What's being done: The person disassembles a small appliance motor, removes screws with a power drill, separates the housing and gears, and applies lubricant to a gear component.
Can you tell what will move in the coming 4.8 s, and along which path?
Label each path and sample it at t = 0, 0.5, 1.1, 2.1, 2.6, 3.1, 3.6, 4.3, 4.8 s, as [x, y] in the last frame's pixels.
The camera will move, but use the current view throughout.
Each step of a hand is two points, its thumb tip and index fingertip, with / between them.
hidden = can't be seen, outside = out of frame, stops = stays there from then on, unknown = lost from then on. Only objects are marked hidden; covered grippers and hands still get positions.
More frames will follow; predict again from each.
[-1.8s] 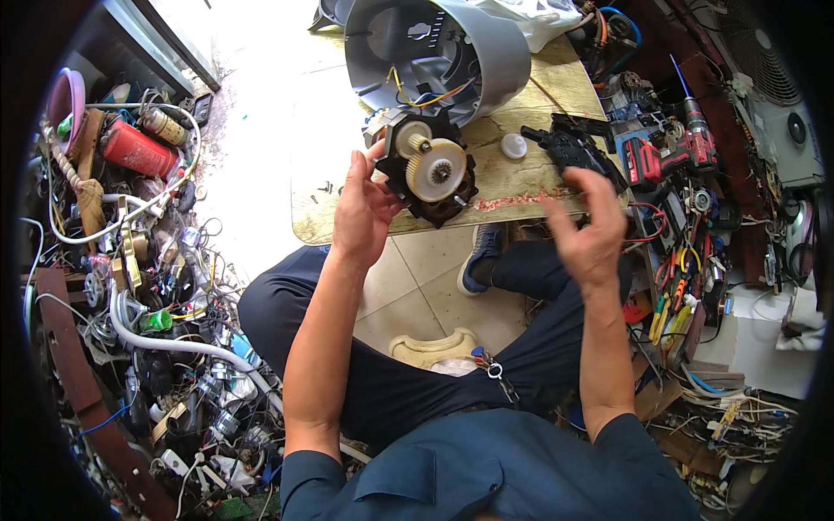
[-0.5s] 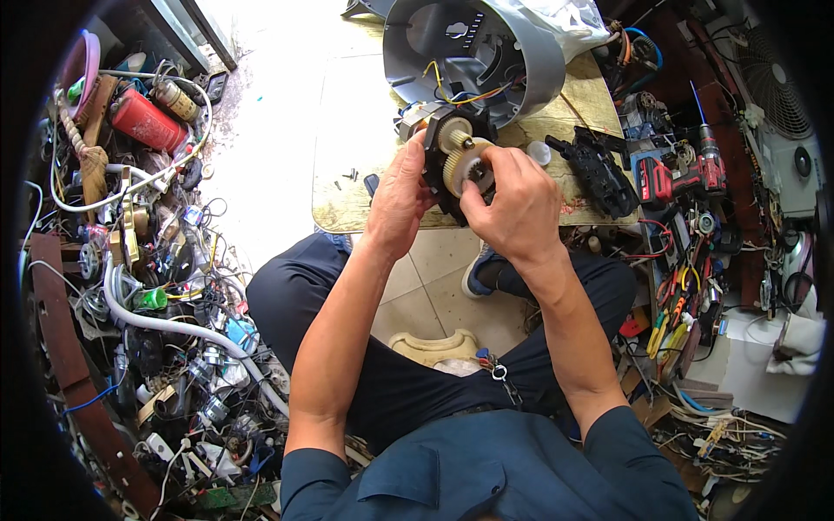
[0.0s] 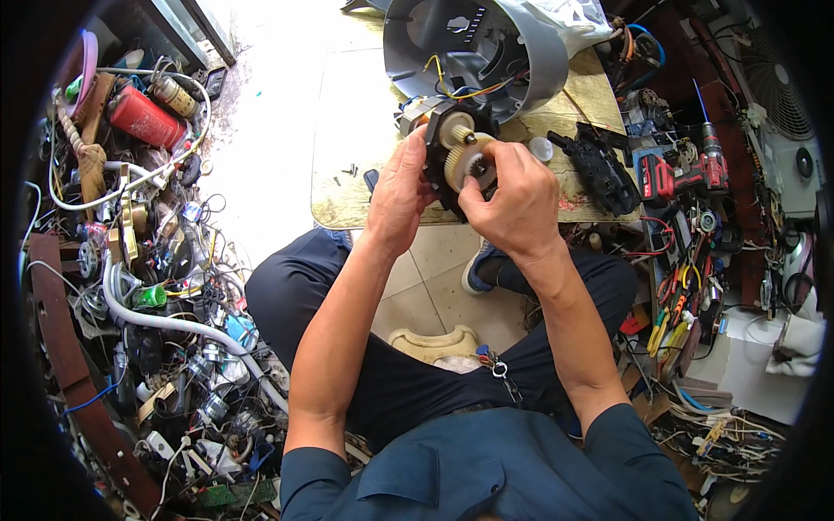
large cream gear with metal pinion: [470, 163] [470, 163] [472, 163] [473, 163] [473, 165] [473, 165] [478, 168] [490, 177] [499, 183]
right hand: [479, 178]/[487, 154] [479, 177]/[487, 152] [482, 184]/[494, 153] [460, 187]/[498, 129] [462, 186]/[497, 135] [462, 186]/[497, 138] [467, 190]/[502, 144] [478, 198]/[514, 153] [486, 207]/[524, 161]

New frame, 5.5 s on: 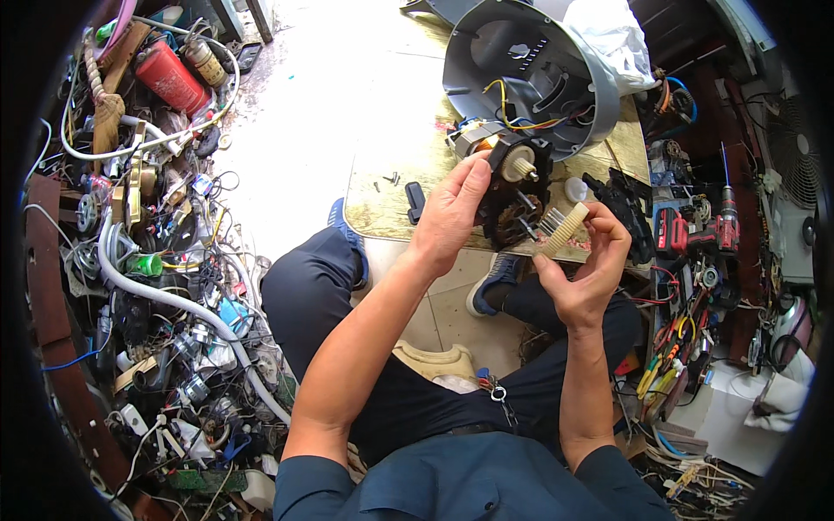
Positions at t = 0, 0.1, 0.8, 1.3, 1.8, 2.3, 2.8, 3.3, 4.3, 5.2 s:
large cream gear with metal pinion: [564, 229] [573, 230] [607, 248] [595, 249] [585, 247] [592, 242] [590, 241] [572, 233] [572, 244] [590, 248]
small worn cream gear: [519, 164] [518, 165] [511, 164] [504, 163] [488, 160] [485, 159] [493, 161] [497, 162] [501, 160] [517, 164]
left hand: [480, 160]/[500, 149] [480, 160]/[499, 150] [472, 159]/[489, 152] [462, 159]/[482, 152] [450, 155]/[472, 153] [448, 156]/[472, 153] [453, 156]/[476, 153] [458, 157]/[478, 153] [459, 157]/[481, 152] [474, 161]/[494, 154]
right hand: [540, 256]/[594, 219] [551, 258]/[601, 217] [621, 272]/[623, 228] [597, 264]/[618, 227] [568, 259]/[618, 227] [582, 258]/[614, 228] [586, 258]/[605, 225] [557, 249]/[589, 222] [548, 263]/[600, 227] [517, 188]/[536, 169]

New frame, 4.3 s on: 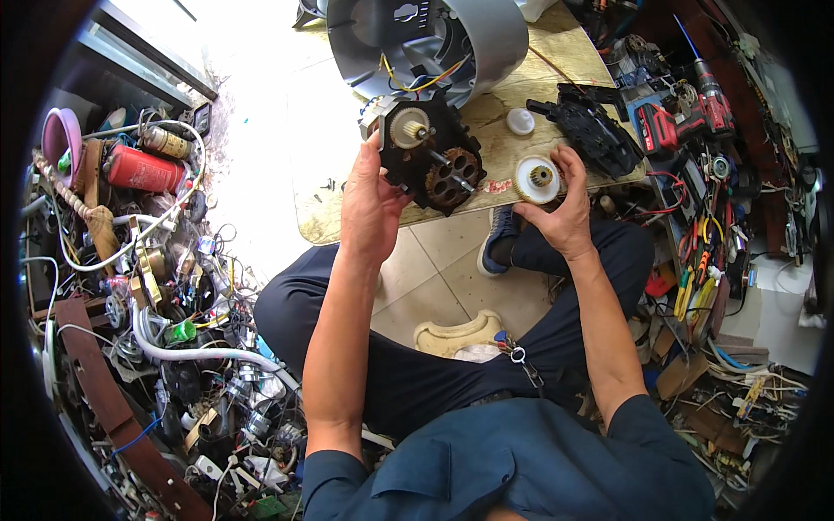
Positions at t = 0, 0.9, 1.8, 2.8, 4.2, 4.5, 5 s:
small worn cream gear: [410, 128] [410, 128] [414, 131] [557, 159] [571, 180] [569, 181] [582, 188]
right hand: [518, 207]/[560, 151] [424, 150]/[432, 124] [430, 141]/[439, 131] [576, 166]/[565, 148] [580, 191]/[582, 183] [578, 195]/[582, 192] [593, 201]/[595, 190]

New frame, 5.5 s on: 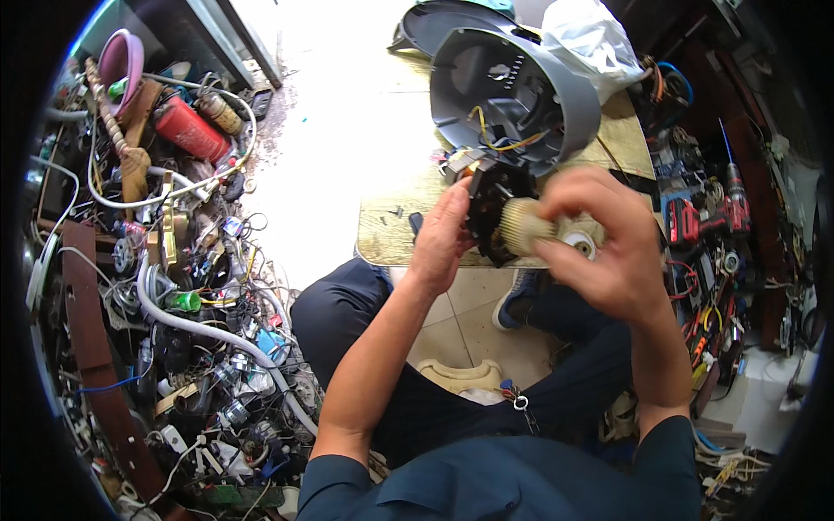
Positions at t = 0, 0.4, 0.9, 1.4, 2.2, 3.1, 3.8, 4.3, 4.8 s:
motor with black gearbox: [493, 199] [500, 234] [509, 219] [499, 204] stops
small worn cream gear: [525, 227] [374, 186] stops
small white plastic gear: [578, 198] [578, 198] [578, 198] [578, 198] [591, 209] [599, 222] [542, 211] [567, 213] [565, 217]
left hand: [457, 191]/[476, 179] [474, 192]/[492, 192] [472, 190]/[488, 183] [460, 189]/[480, 176] stops
right hand: [546, 239]/[549, 215] [381, 175]/[377, 173] [390, 161]/[372, 145] [589, 196]/[595, 184] [596, 221]/[598, 206] [602, 236]/[608, 214] [547, 229]/[559, 211] [581, 227]/[576, 196] [580, 231]/[576, 202]

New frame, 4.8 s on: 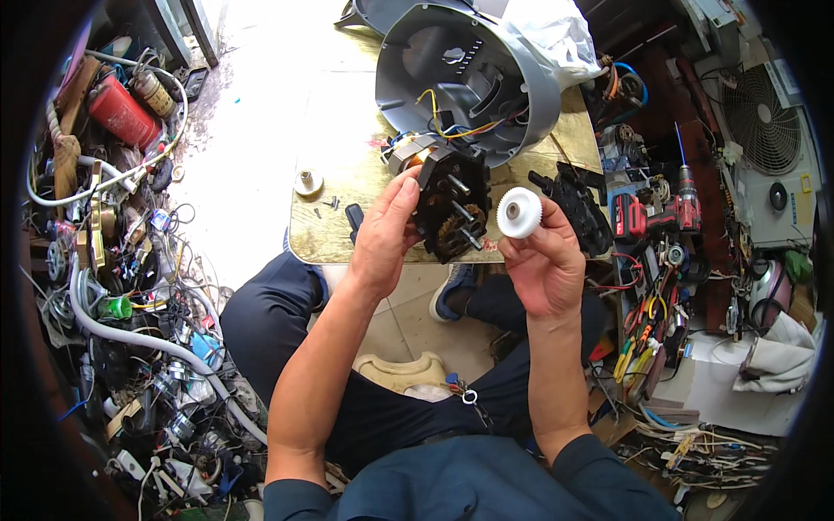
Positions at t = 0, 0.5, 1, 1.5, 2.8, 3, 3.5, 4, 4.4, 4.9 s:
small white plastic gear: [519, 214] [528, 215] [544, 253] [503, 309] [527, 337] [523, 343] [492, 330] [449, 310] [467, 325] [490, 335]
left hand: [408, 181]/[427, 167] [406, 180]/[424, 166] [395, 180]/[417, 165] [372, 175]/[408, 165] [513, 370]/[499, 321] [520, 367]/[508, 322] [500, 343]/[489, 306] [464, 322]/[452, 287] [483, 344]/[468, 307] [498, 357]/[494, 317]
right hand: [535, 229]/[531, 198] [541, 230]/[542, 202] [555, 271]/[557, 243] [513, 320]/[513, 295] [539, 356]/[545, 332] [525, 360]/[537, 336] [499, 349]/[504, 327] [624, 338]/[619, 336] [643, 303]/[642, 301] [649, 298]/[652, 298]

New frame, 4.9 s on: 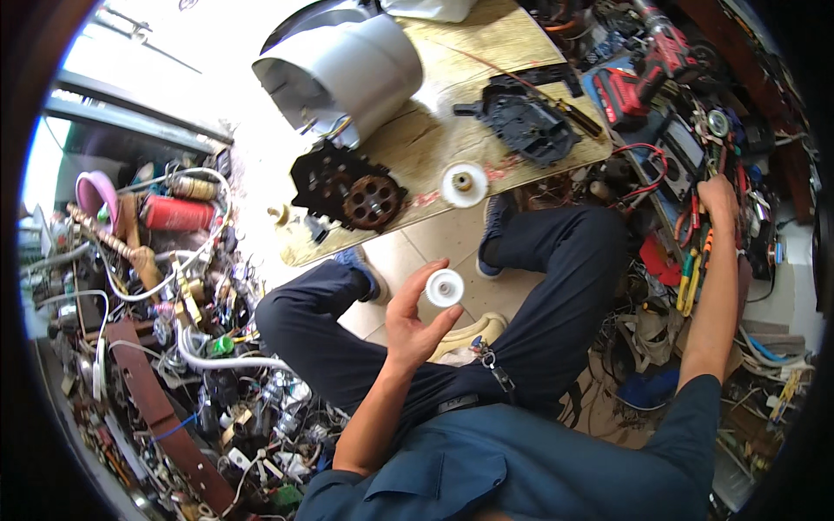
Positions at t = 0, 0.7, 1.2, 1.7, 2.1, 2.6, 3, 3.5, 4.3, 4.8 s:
small white plastic gear: [444, 288] [403, 301] [399, 309] [211, 400] [121, 433] [133, 439] [131, 439] [131, 438] [124, 443] [135, 443]
thin dark metal tool: hidden hidden hidden [50, 277] [44, 317] hidden hidden hidden [70, 399] [58, 376]
left hand: [460, 310]/[444, 268] [410, 322]/[397, 286] [404, 323]/[395, 294] [210, 403]/[212, 395] [120, 432]/[123, 431] [128, 433]/[132, 436] [129, 436]/[132, 440] [127, 432]/[132, 438] [122, 444]/[127, 441] [133, 449]/[137, 439]
right hand: [709, 189]/[715, 188] [758, 242]/[751, 245] outside [51, 309]/[57, 293] [48, 327]/[52, 327] unknown

